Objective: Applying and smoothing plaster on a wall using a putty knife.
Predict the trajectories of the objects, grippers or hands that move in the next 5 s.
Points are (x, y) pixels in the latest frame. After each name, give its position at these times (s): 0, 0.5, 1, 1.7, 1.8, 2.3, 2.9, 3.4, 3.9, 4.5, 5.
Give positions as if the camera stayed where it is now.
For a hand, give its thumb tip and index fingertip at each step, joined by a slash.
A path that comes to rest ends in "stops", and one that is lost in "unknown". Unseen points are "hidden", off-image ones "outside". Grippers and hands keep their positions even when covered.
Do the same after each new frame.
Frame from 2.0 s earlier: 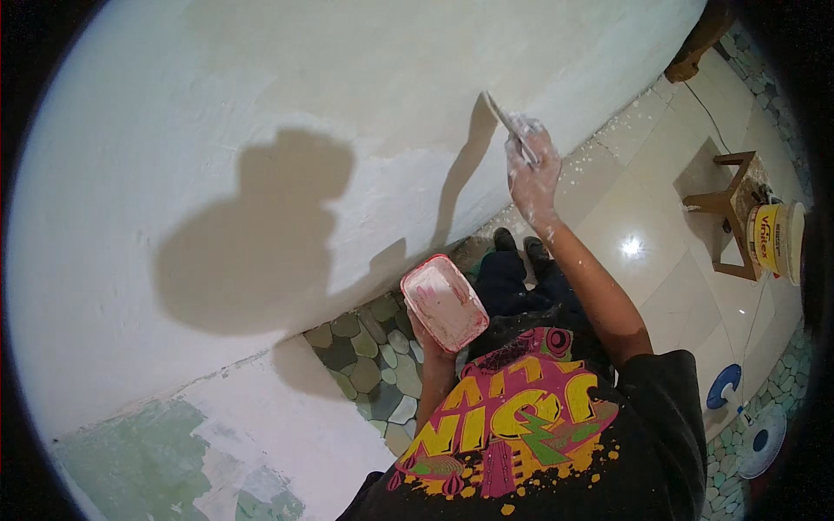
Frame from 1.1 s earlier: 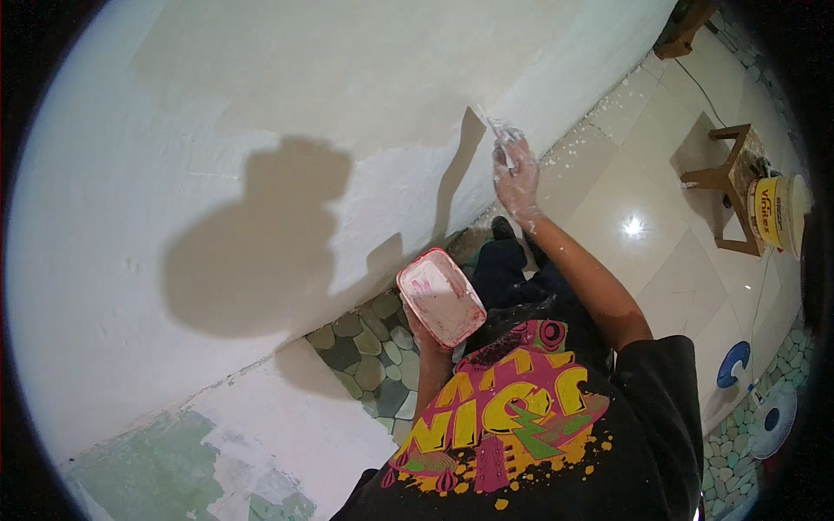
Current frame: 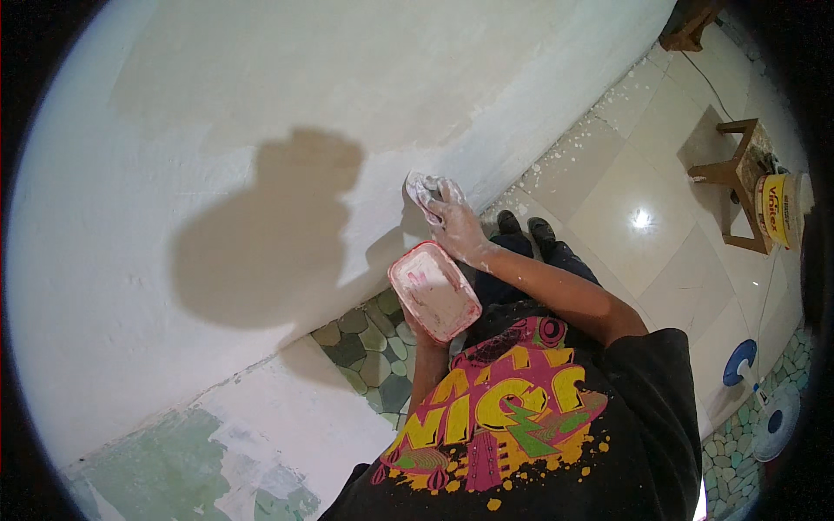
plaster-covered red putty knife: (426, 197) (502, 115) (460, 184) (449, 174) (442, 184) (496, 112) (473, 164) (481, 136) (435, 195) (478, 138) (492, 136)
right hand: (437, 212)/(426, 188) (497, 133)/(493, 113) (465, 195)/(458, 174) (458, 187)/(448, 166) (451, 198)/(439, 177) (498, 127)/(496, 111) (478, 183)/(473, 163) (480, 153)/(479, 132) (440, 212)/(427, 190) (475, 151)/(473, 132) (492, 152)/(488, 130)

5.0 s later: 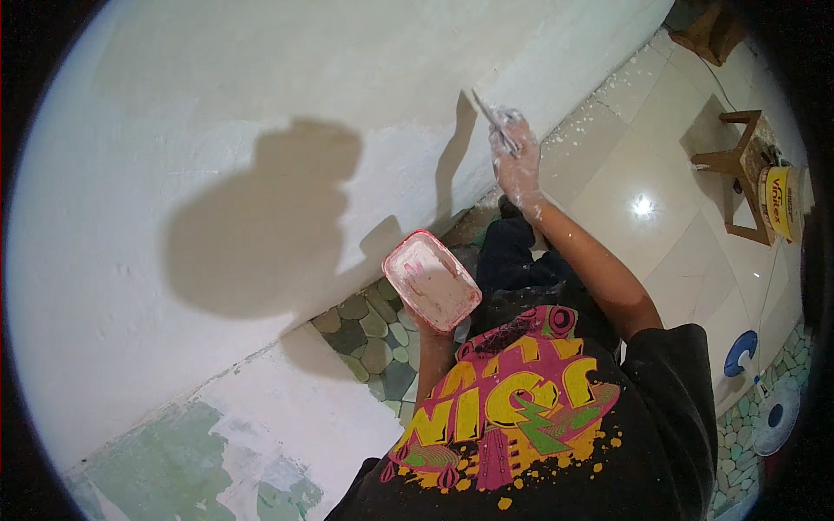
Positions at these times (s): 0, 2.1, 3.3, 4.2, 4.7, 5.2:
red plastic plaster tub: (431, 280) (430, 270) (434, 261) (432, 268) (434, 265) (432, 262)
plaster-covered red putty knife: (493, 119) (492, 109) (507, 87) (461, 147) (486, 101) (510, 93)
left hand: (400, 287)/(417, 261) (399, 276)/(418, 248) (401, 257)/(422, 234) (401, 270)/(419, 246) (400, 266)/(419, 243) (397, 260)/(421, 236)
right hand: (492, 135)/(488, 113) (498, 127)/(489, 105) (501, 108)/(501, 85) (468, 159)/(462, 138) (481, 130)/(478, 106) (516, 127)/(503, 99)

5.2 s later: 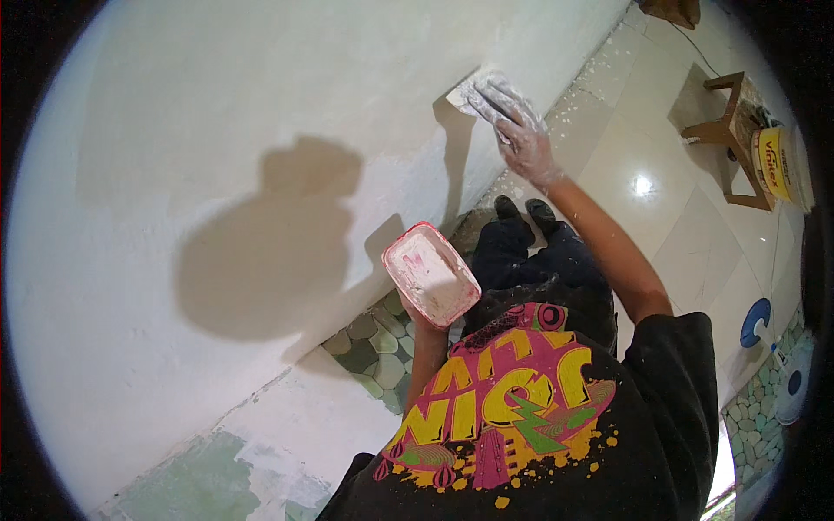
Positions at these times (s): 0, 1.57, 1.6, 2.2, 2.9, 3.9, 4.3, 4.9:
red plastic plaster tub: (431, 275) (434, 280) (434, 281) (437, 286) stops
plaster-covered red putty knife: (485, 99) (480, 98) (473, 107) (457, 112) (479, 96) (459, 124) (422, 168) (428, 144)
left hand: (397, 277)/(418, 251) (400, 283)/(417, 255) (400, 284)/(417, 257) (405, 294)/(419, 269) (411, 300)/(426, 274) (409, 304)/(423, 277) (411, 306)/(425, 278) (410, 299)/(421, 270)
right hand: (496, 132)/(478, 107) (486, 117)/(476, 95) (478, 128)/(468, 108) (463, 137)/(454, 113) (481, 114)/(472, 95) (465, 139)/(453, 120) (437, 177)/(422, 158) (435, 161)/(420, 136)

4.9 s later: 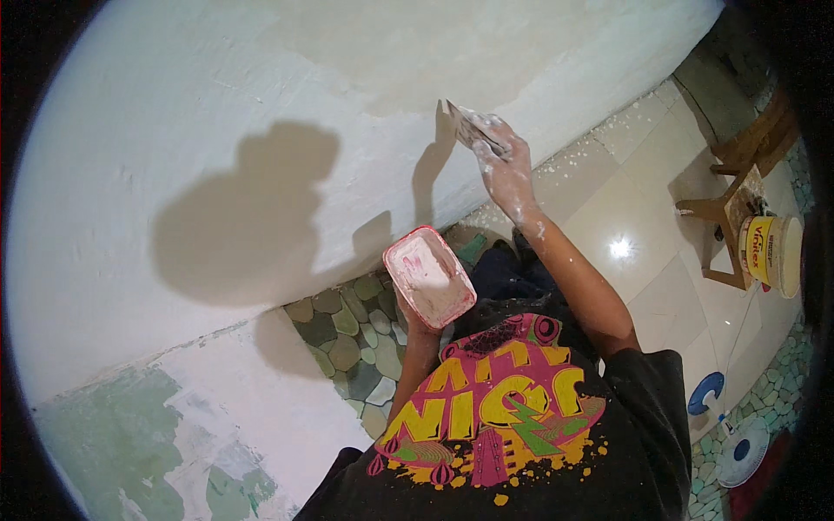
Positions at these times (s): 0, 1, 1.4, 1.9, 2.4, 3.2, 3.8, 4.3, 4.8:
red plastic plaster tub: (429, 277) hidden hidden (421, 278) (424, 276) (423, 273) (419, 273) (408, 270) (408, 271)
plaster-covered red putty knife: (474, 128) (407, 157) (380, 121) (348, 88) (429, 166) (462, 119) (353, 85) (406, 102) (448, 187)
right hand: (476, 145)/(469, 119) (436, 131)/(413, 117) (374, 171)/(363, 67) (356, 146)/(310, 106) (446, 192)/(427, 156) (470, 134)/(462, 111) (374, 136)/(316, 97) (444, 133)/(366, 110) (467, 207)/(446, 186)

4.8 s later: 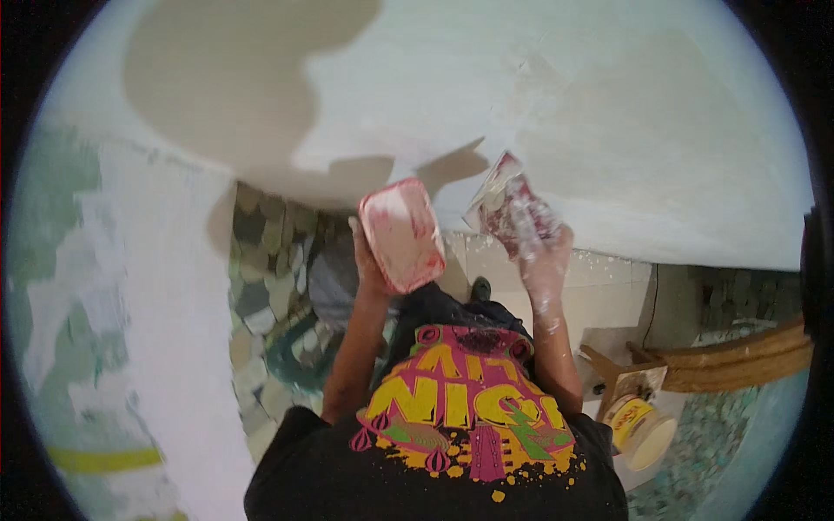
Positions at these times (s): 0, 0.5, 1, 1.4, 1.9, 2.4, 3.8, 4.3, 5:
red plastic plaster tub: (401, 234) (442, 236) hidden hidden hidden hidden hidden hidden (345, 244)
plaster-covered red putty knife: (511, 204) (516, 237) (505, 250) (452, 237) (425, 224) (432, 224) (427, 271) (446, 272) (609, 104)
left hand: (350, 223)/(398, 200) (377, 234)/(419, 202) unknown
right hand: (509, 229)/(511, 202) (526, 254)/(522, 241) (521, 256)/(520, 205) (465, 236)/(465, 186) (437, 241)/(439, 198) (448, 235)/(465, 190) (417, 266)/(439, 219) (467, 281)/(464, 235) (601, 147)/(605, 96)

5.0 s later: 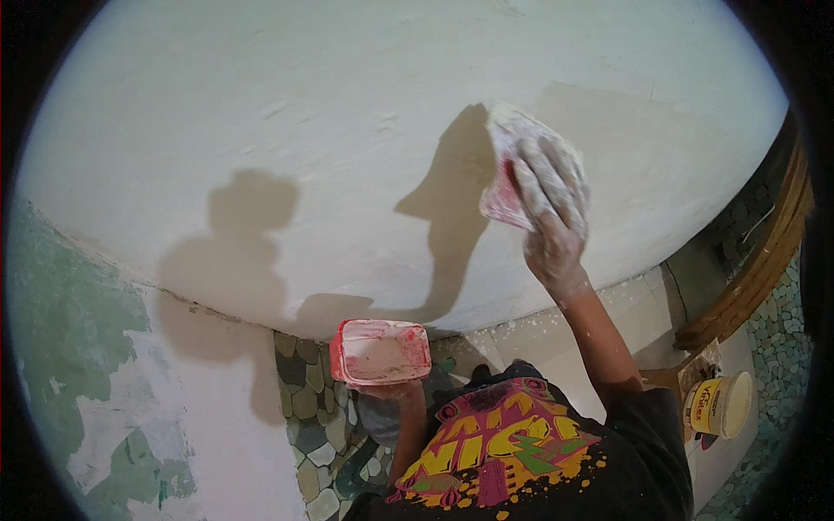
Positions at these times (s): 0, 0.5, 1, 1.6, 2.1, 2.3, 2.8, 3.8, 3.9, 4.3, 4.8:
red plastic plaster tub: (380, 352) (389, 348) (395, 350) (394, 354) (392, 356) (391, 356) (401, 351) stops
plaster-covered red putty knife: (525, 163) (491, 219) (519, 222) (533, 153) (510, 146) (498, 160) (485, 221) (517, 173) (568, 138) (499, 180) (520, 144)
right hand: (535, 195)/(518, 160) (504, 248)/(480, 210) (535, 248)/(529, 215) (547, 187)/(543, 145) (524, 178)/(497, 116) (502, 188)/(476, 137) (502, 254)/(474, 222) (538, 221)/(518, 178) (583, 176)/(571, 129) (522, 203)/(489, 160) (544, 174)/(507, 126)

